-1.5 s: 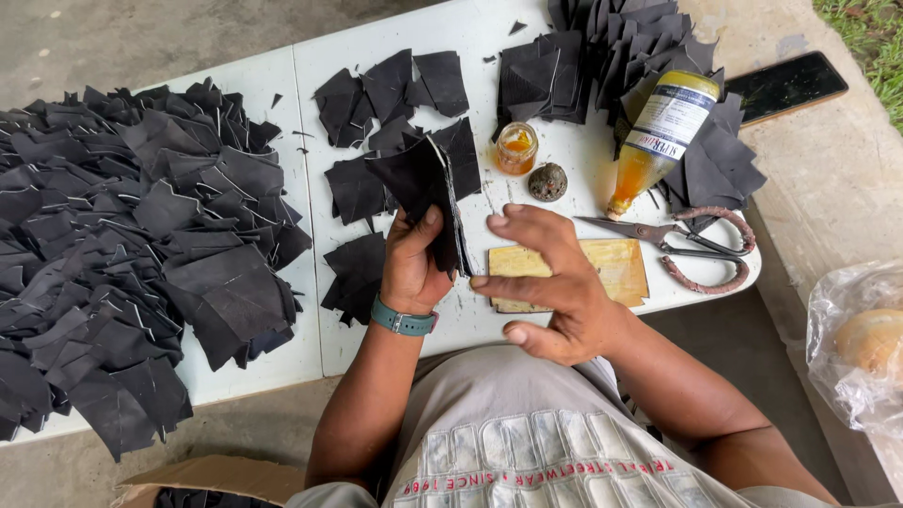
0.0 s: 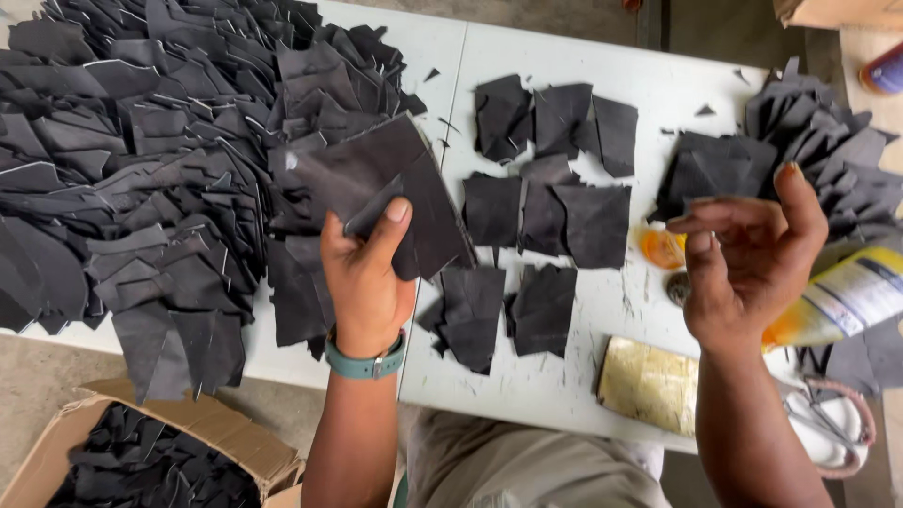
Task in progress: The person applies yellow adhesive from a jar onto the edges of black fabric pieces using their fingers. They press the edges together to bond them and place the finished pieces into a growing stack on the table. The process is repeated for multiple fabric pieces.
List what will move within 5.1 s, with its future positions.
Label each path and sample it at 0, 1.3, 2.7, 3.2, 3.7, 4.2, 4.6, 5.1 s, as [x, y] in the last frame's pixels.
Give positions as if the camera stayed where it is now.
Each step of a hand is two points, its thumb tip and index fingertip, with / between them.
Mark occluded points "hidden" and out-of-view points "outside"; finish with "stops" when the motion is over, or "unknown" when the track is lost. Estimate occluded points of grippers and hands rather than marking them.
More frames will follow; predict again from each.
bunch of black fabric pieces: [384, 190] [384, 65] [424, 75] stops
bunch of black fabric pieces: hidden hidden [640, 130] [671, 55] [659, 135] [624, 180] [631, 197] [600, 198]
left hand: [403, 213]/[376, 174] [371, 74]/[343, 39] [630, 137]/[615, 100] [654, 51]/[636, 56] [622, 143]/[643, 124] [620, 195]/[623, 175] [627, 218]/[629, 201] [595, 220]/[596, 205]
right hand: [701, 243]/[779, 191] [566, 33]/outside [649, 136]/[657, 51] [694, 78]/outside [695, 146]/[808, 45] [693, 256]/[858, 168] [640, 291]/[797, 202] [697, 273]/[819, 216]

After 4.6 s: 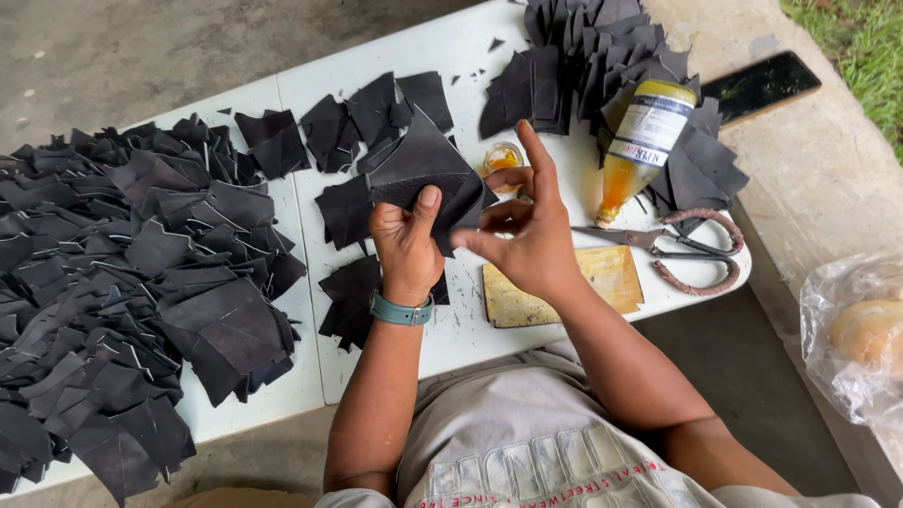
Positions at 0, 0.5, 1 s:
bunch of black fabric pieces: [427, 172] [397, 184] [398, 197]
left hand: [433, 190]/[429, 176] [401, 203]/[398, 190] [400, 207]/[394, 188]
right hand: [458, 243]/[530, 128] [500, 211]/[558, 130] [467, 241]/[537, 142]

